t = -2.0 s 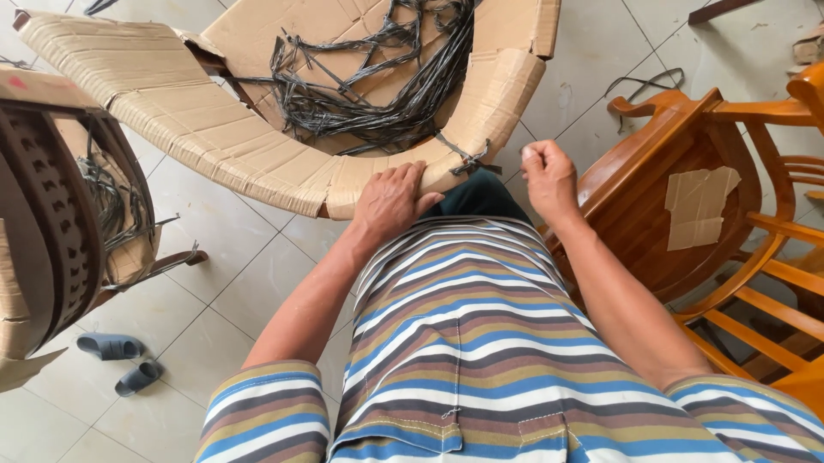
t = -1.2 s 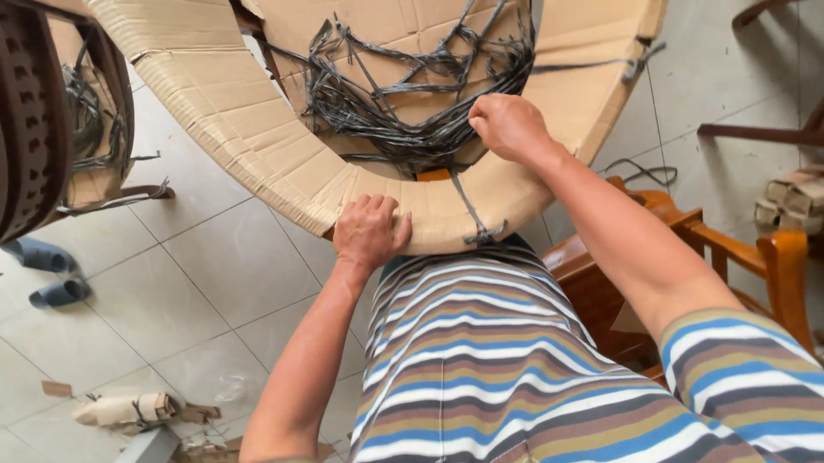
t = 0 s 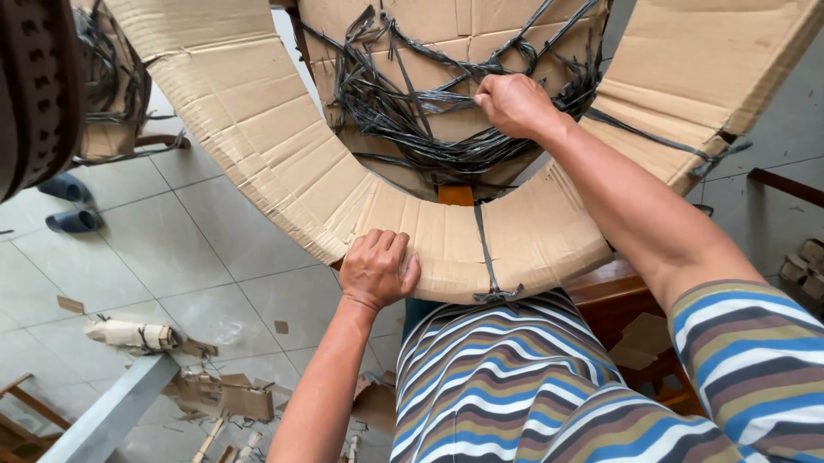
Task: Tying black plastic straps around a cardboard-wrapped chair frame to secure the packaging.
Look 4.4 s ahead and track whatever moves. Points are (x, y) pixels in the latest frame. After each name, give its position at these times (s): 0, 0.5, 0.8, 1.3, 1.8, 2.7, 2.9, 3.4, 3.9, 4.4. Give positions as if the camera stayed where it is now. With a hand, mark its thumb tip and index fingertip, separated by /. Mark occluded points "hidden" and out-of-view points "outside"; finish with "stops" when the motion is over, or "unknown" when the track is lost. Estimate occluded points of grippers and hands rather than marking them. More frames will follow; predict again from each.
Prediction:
black plastic strap: (463, 99) (490, 111) (451, 215) (439, 271) (484, 320) (446, 321) (465, 320) (473, 381) (458, 318) (441, 273)
left hand: (415, 255)/(404, 243) (412, 263)/(407, 237) (431, 261)/(441, 225) (387, 160)/(396, 175) (383, 174)/(387, 194) (449, 302)/(462, 290) (440, 296)/(451, 280) (422, 279)/(421, 257) (433, 231)/(421, 212) (433, 209)/(424, 201)
right hand: (478, 95)/(481, 103) (535, 132)/(516, 121) (465, 243)/(454, 246) (507, 352)/(491, 353) (644, 461)/(625, 455) (460, 344)/(452, 328) (471, 367)/(462, 358) (507, 392)/(493, 399) (465, 324)/(459, 321) (440, 278)/(434, 276)

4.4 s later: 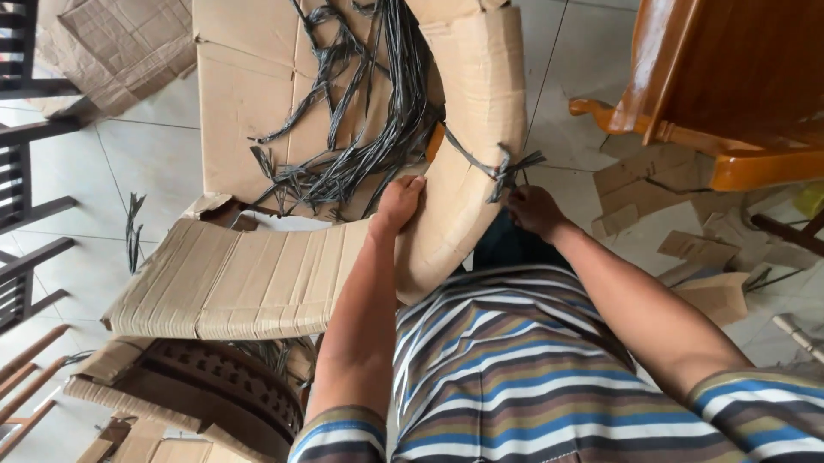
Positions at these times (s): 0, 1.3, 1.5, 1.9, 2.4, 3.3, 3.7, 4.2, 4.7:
black plastic strap: (507, 195) (498, 222) (489, 245) (456, 248) (459, 238) (486, 256) (478, 241) (463, 230) (452, 234)
left hand: (424, 177)/(421, 178) (425, 195)/(433, 194) (450, 225)/(457, 227) (476, 258)/(470, 259) (458, 248)/(448, 264) (478, 253)/(465, 259) (464, 234)/(460, 237) (465, 222)/(454, 227) (459, 200)/(461, 188)
right hand: (509, 200)/(508, 203) (517, 217)/(514, 232) (514, 254)/(511, 259) (463, 258)/(476, 267) (483, 238)/(484, 236) (529, 264)/(525, 267) (490, 264)/(488, 229) (460, 251)/(476, 236) (456, 247)/(460, 247)

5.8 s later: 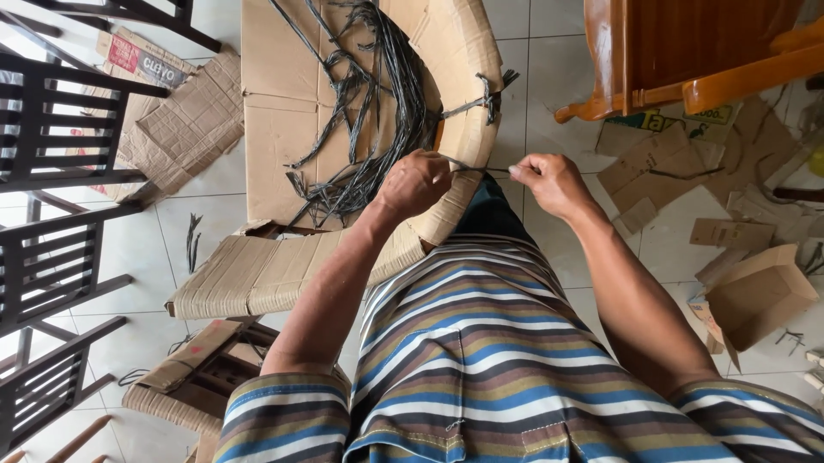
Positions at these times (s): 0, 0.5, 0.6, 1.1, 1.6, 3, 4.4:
black plastic strap: (471, 168) (488, 160) (487, 155) (474, 152) (469, 150) (473, 155) (473, 161)
left hand: (454, 180)/(441, 183) (481, 170)/(481, 167) (492, 178)/(490, 165) (480, 173)/(477, 169) (485, 158)/(481, 157) (469, 167)/(469, 156) (455, 179)/(453, 179)
right hand: (514, 173)/(514, 178) (517, 158)/(520, 164) (494, 153)/(498, 160) (485, 155)/(477, 156) (484, 160)/(480, 162) (479, 163)/(473, 164) (491, 150)/(495, 154)

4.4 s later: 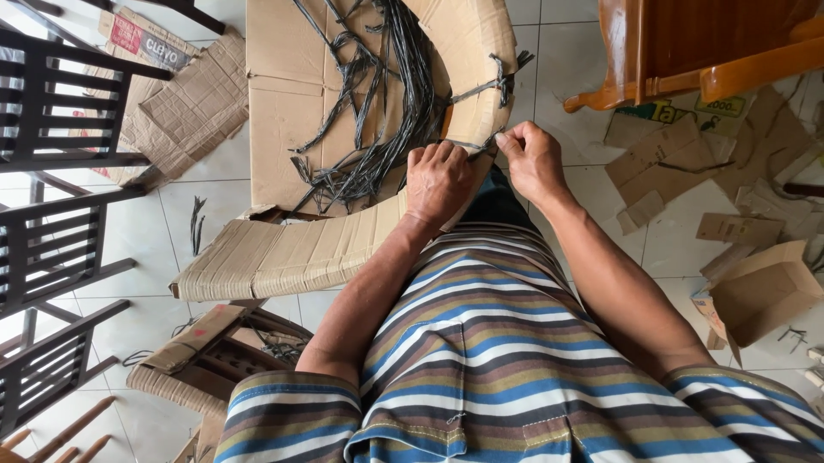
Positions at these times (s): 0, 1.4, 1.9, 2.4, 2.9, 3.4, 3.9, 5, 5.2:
black plastic strap: hidden (369, 167) (354, 175) (462, 205) (469, 252) (485, 279) (476, 282) (504, 292) (468, 293)
left hand: (463, 164)/(461, 164) (372, 187)/(368, 187) (350, 160)/(349, 154) (459, 232)/(458, 222) (456, 226)/(468, 237) (438, 252)/(454, 260) (473, 271)/(479, 272) (352, 216)/(352, 216) (365, 220)/(369, 222)
right hand: (500, 135)/(505, 140) (487, 173)/(505, 175) (477, 165)/(495, 169) (464, 189)/(452, 192) (524, 289)/(523, 304) (571, 308)/(572, 301) (500, 296)/(488, 289) (510, 303)/(503, 302) (441, 268)/(441, 264)

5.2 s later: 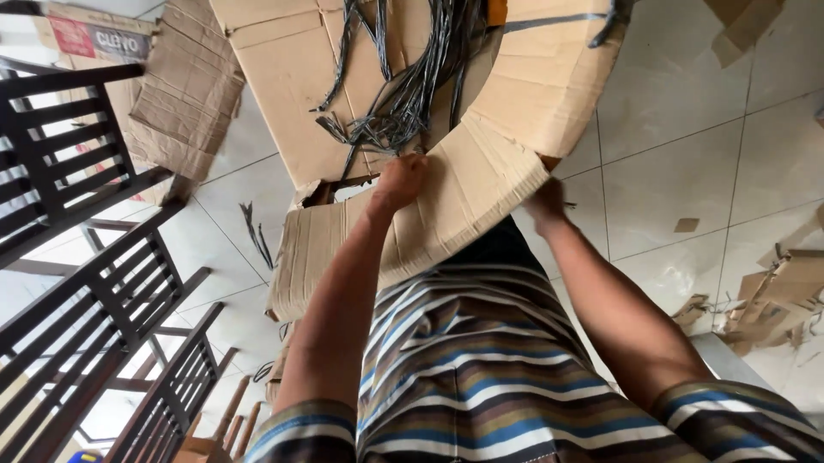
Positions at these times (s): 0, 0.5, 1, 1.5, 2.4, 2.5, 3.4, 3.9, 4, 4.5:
black plastic strap: (566, 205) (516, 171) (444, 123) (495, 221) (485, 214) (478, 214) (480, 209) (489, 233) (494, 237) (485, 202)
left hand: (424, 161)/(427, 161) (442, 135)/(444, 139) (455, 142)/(455, 146) (492, 227)/(497, 221) (488, 199)/(478, 207) (486, 192)/(479, 204) (469, 208)/(466, 201) (475, 212)/(469, 225) (485, 217)/(481, 222) (493, 219)/(491, 213)
right hand: (526, 185)/(523, 180) (498, 198)/(494, 204) (502, 215)/(497, 235) (505, 246)/(506, 252) (486, 228)/(494, 215) (477, 229)/(483, 214) (493, 219)/(494, 215) (530, 248)/(526, 254) (536, 256)/(533, 262) (500, 212)/(490, 193)

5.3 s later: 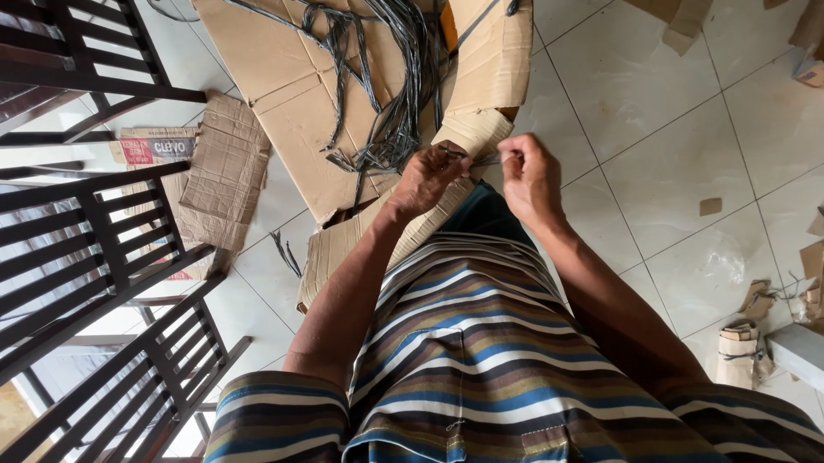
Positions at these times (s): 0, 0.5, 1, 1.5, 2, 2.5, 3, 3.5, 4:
black plastic strap: (474, 158) (465, 159) (461, 158) (467, 155) (462, 163) (465, 162) (461, 169) (459, 165) (448, 166)
left hand: (473, 161)/(471, 163) (470, 158)/(472, 162) (462, 155)/(459, 147) (464, 176)/(460, 142) (460, 170)/(457, 147) (461, 174)/(456, 172) (452, 176)/(445, 177) (451, 189)/(442, 183) (392, 273)/(376, 237)
right hand: (511, 153)/(502, 143) (465, 168)/(463, 156) (467, 168)/(471, 164) (470, 163)/(474, 160) (468, 168)/(467, 165) (469, 166)/(466, 164) (482, 172)/(485, 175) (497, 177)/(498, 181) (512, 100)/(511, 102)

